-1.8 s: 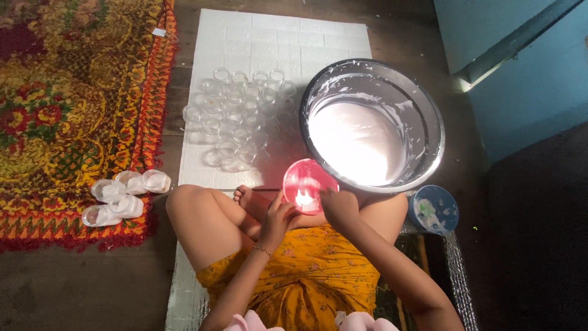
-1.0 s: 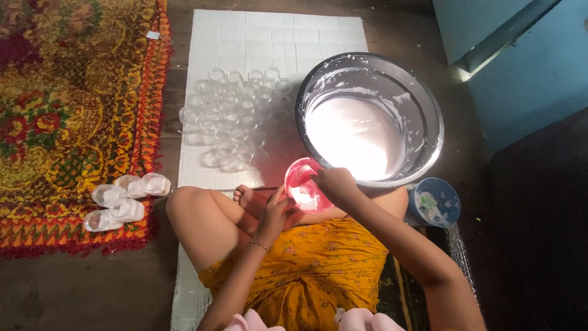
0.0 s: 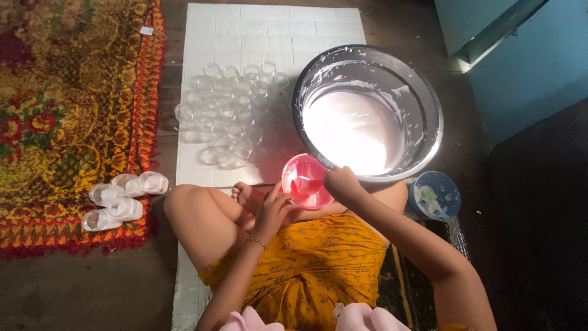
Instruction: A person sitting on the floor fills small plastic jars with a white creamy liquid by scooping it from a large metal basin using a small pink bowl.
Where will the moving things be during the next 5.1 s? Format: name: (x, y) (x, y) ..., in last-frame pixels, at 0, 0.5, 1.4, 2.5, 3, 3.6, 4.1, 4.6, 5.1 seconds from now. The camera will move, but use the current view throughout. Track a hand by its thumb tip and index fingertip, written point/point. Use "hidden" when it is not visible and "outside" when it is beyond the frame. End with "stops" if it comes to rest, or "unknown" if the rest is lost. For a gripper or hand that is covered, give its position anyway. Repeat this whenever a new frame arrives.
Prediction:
red plastic spatula: (308, 188) (308, 187) (320, 186) (316, 173) (311, 170) (313, 189) (311, 184) (300, 176) (311, 169)
right hand: (333, 180)/(334, 184) (327, 177)/(328, 179) (347, 191)/(346, 190) (330, 194)/(324, 184) (329, 182)/(323, 179) (336, 186)/(334, 190) (333, 185)/(332, 189) (324, 179)/(326, 184) (328, 188)/(321, 179)

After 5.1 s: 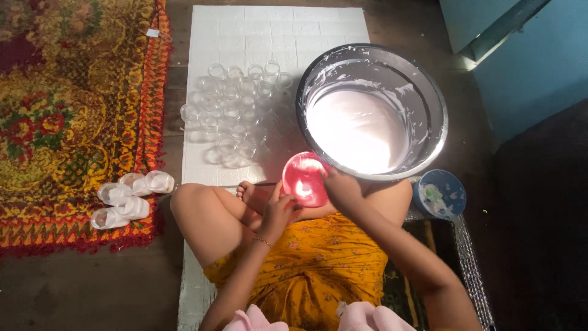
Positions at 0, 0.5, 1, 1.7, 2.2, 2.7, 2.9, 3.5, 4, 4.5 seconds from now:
red plastic spatula: (315, 167) (316, 176) (304, 180) (312, 175) (305, 179) (303, 176) (301, 181) (301, 175) (319, 181) (317, 179)
left hand: (296, 204)/(297, 197) (309, 206)/(301, 205) stops
right hand: (332, 186)/(325, 177) (323, 197)/(324, 190) (317, 200)/(317, 193) (322, 198)/(322, 191) (321, 200)/(320, 193) (317, 197)/(315, 187) (322, 201)/(317, 191) (322, 197)/(319, 189) (342, 212)/(340, 196) (343, 204)/(330, 184)

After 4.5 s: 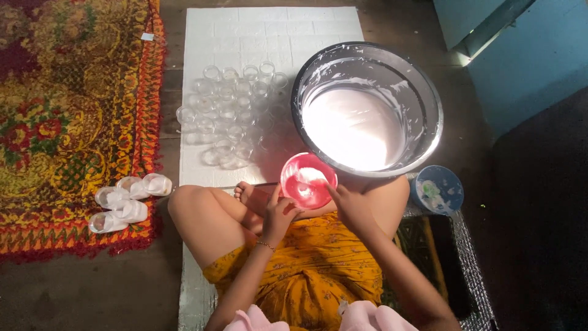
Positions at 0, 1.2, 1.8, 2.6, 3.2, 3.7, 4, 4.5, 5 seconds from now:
red plastic spatula: (314, 179) (306, 189) (305, 172) (295, 186) (293, 185) (298, 178) (296, 181) (309, 176) (311, 198)
right hand: (341, 203)/(327, 184) (330, 193)/(327, 194) (328, 178)/(326, 179) (315, 203)/(313, 198) (311, 204)/(309, 200) (311, 200)/(311, 193) (314, 204)/(312, 195) (334, 195)/(324, 182) (335, 206)/(331, 204)

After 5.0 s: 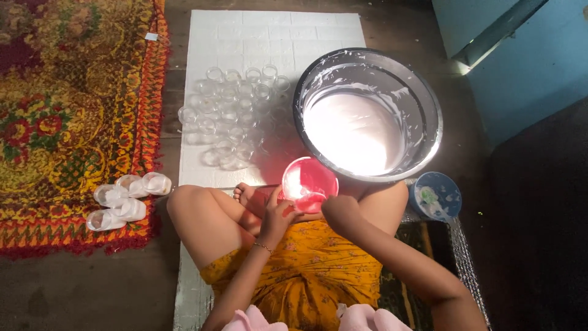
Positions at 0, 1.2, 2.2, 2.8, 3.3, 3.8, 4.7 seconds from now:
red plastic spatula: (311, 200) (305, 189) (312, 171) (304, 188) (303, 190) (299, 180) (303, 189)
left hand: (301, 210)/(294, 206) (299, 211)/(290, 207) (292, 207)/(287, 202) (285, 207)/(281, 199) (284, 204)/(284, 196) stops
right hand: (336, 209)/(332, 206) (324, 202)/(323, 195) (331, 194)/(328, 190) (328, 187)/(326, 190) (326, 185)/(325, 191) (322, 181)/(322, 186) (325, 179)/(329, 185)

